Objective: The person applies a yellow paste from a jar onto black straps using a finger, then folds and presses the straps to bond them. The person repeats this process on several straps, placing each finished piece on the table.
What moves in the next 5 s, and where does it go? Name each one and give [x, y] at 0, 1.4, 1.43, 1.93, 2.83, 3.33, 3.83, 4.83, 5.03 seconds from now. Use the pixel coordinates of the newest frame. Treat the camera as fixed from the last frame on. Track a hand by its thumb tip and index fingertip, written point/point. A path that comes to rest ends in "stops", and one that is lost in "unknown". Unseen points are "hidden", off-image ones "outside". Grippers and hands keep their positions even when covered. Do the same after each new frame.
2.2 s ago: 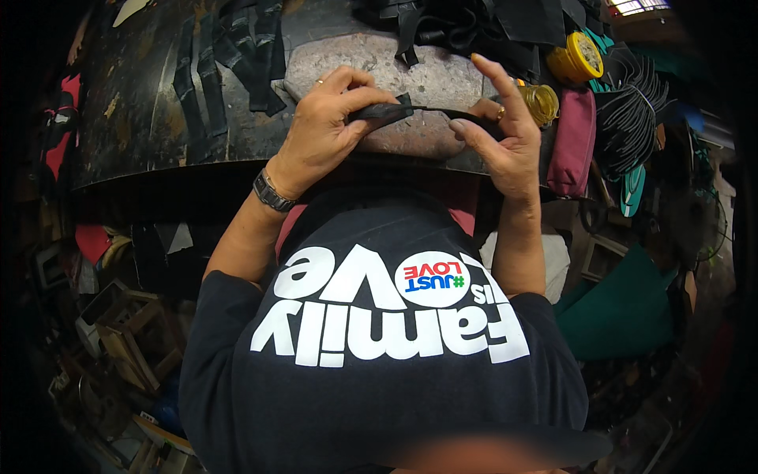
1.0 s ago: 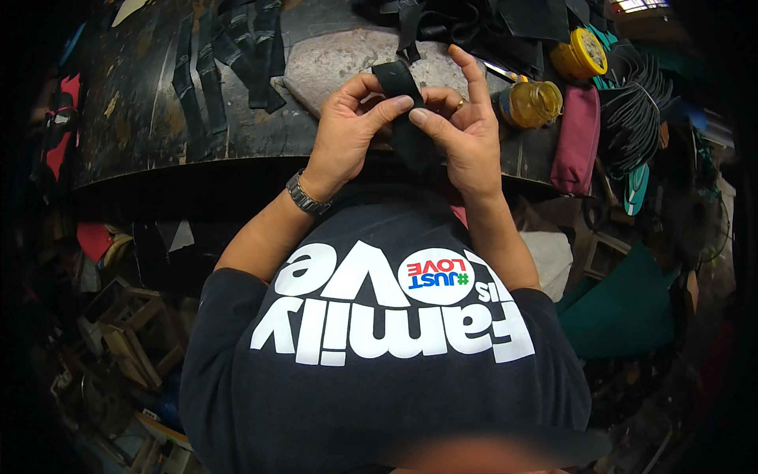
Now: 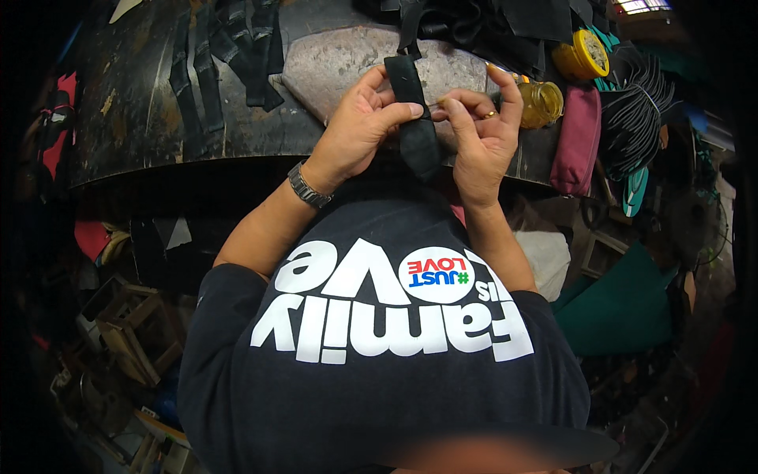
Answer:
black strap: [413, 116] [404, 106] [405, 106] [407, 108] [411, 102] [410, 94] [419, 92] [420, 98] [414, 96]
left hand: [416, 108]/[413, 72] [388, 99]/[392, 70] [388, 98]/[391, 70] [391, 94]/[393, 68] [416, 121]/[409, 80] [423, 120]/[424, 98] [432, 118]/[434, 103] [437, 133]/[435, 90] [436, 126]/[428, 78]
right hand: [448, 107]/[476, 71] [426, 125]/[416, 105] [425, 125]/[413, 107] [446, 122]/[418, 103] [508, 118]/[516, 88] [576, 93]/[576, 81] [542, 132]/[540, 106] [456, 128]/[474, 87] [468, 126]/[490, 91]

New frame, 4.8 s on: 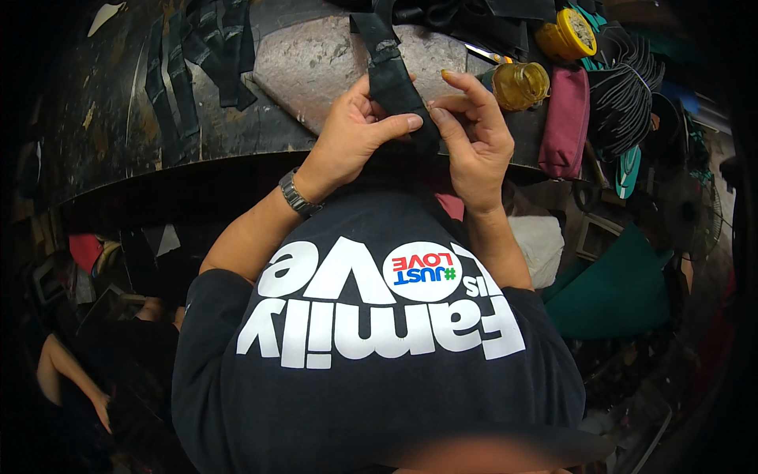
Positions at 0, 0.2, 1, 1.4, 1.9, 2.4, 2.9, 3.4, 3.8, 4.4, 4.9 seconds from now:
black strap: [394, 85] [388, 84] [387, 78] [380, 77] [373, 69] hidden hidden hidden hidden hidden hidden
black strap: hidden hidden hidden hidden hidden hidden hidden hidden [377, 32] [354, 65] [364, 79]
left hand: [415, 120]/[410, 76] [412, 113]/[403, 64] [404, 106]/[402, 70] [390, 99]/[392, 66] [385, 98]/[376, 63] [208, 24]/outside [392, 9]/outside [378, 11]/[375, 6] [367, 33]/[362, 29] [340, 90]/[327, 80] [379, 36]/[383, 34]
right hand: [434, 114]/[450, 70] [447, 111]/[467, 73] [425, 119]/[431, 103] [401, 142]/[408, 115] [398, 145]/[404, 110] [435, 133]/[450, 87] [521, 70]/[524, 72] [544, 110]/[546, 94] [492, 112]/[513, 75] [407, 81]/[424, 22] [429, 91]/[494, 43]

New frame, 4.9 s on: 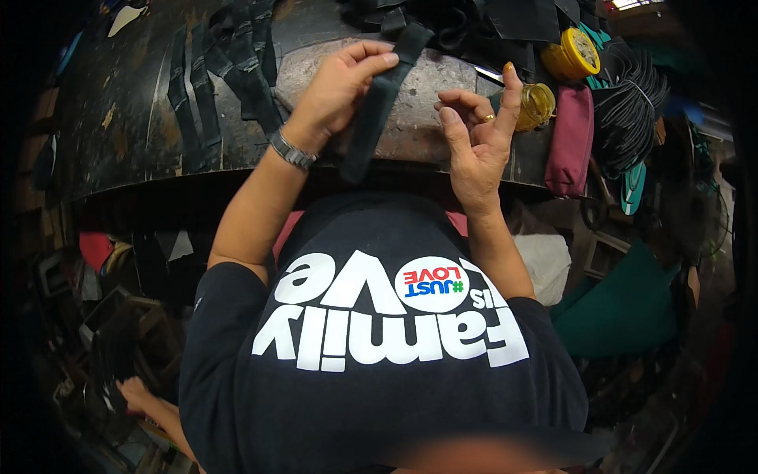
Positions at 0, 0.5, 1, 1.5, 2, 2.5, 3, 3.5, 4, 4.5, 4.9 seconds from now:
black strap: [380, 100] [418, 107] [416, 119] [409, 121] [392, 114] [395, 121] [390, 113] [390, 114] [386, 119] [382, 114] [381, 114]
left hand: [395, 59]/[398, 57] [417, 106]/[416, 101] [417, 120]/[412, 110] [412, 134]/[416, 127] [394, 119]/[399, 114] [395, 123]/[399, 120] [376, 108]/[391, 117] [368, 103]/[383, 112] [400, 131]/[404, 109] [404, 136]/[394, 86] [404, 135]/[391, 82]
right hand: [441, 112]/[502, 67] [424, 134]/[466, 65] [430, 119]/[468, 65] [430, 122]/[454, 73] [415, 135]/[418, 111] [414, 131]/[411, 114] [421, 139]/[404, 128] [409, 151]/[426, 99] [416, 151]/[444, 78] [424, 150]/[457, 92] [427, 139]/[424, 119]

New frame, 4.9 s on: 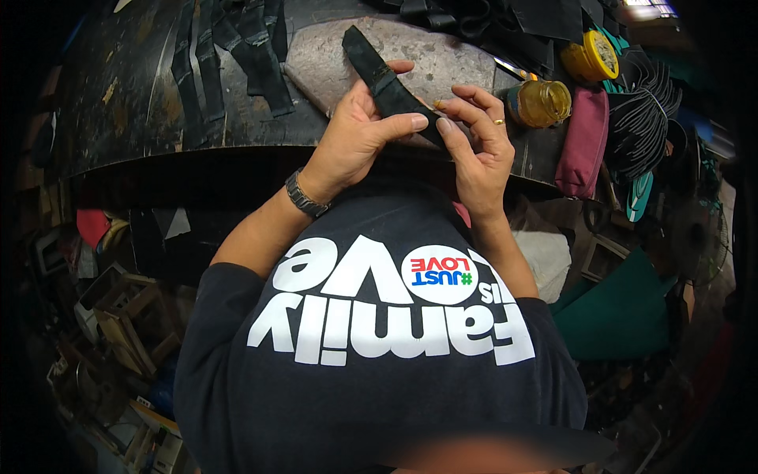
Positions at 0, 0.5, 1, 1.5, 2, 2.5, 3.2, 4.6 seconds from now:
black strap: [396, 97] [391, 97] [358, 88] hidden hidden hidden hidden hidden
black strap: hidden hidden hidden hidden hidden [398, 62] [407, 104] [423, 108]
left hand: [419, 120]/[408, 65] [399, 105]/[400, 66] [364, 97]/[363, 52] [226, 22]/outside outside [396, 114]/[408, 97] [391, 114]/[407, 100] [407, 86]/[401, 69]
right hand: [441, 126]/[441, 106] [444, 124]/[432, 105] [439, 133]/[425, 104] [427, 110]/[450, 59] [423, 108]/[451, 58] [434, 75]/[465, 31] [446, 126]/[470, 61] [453, 114]/[481, 56]

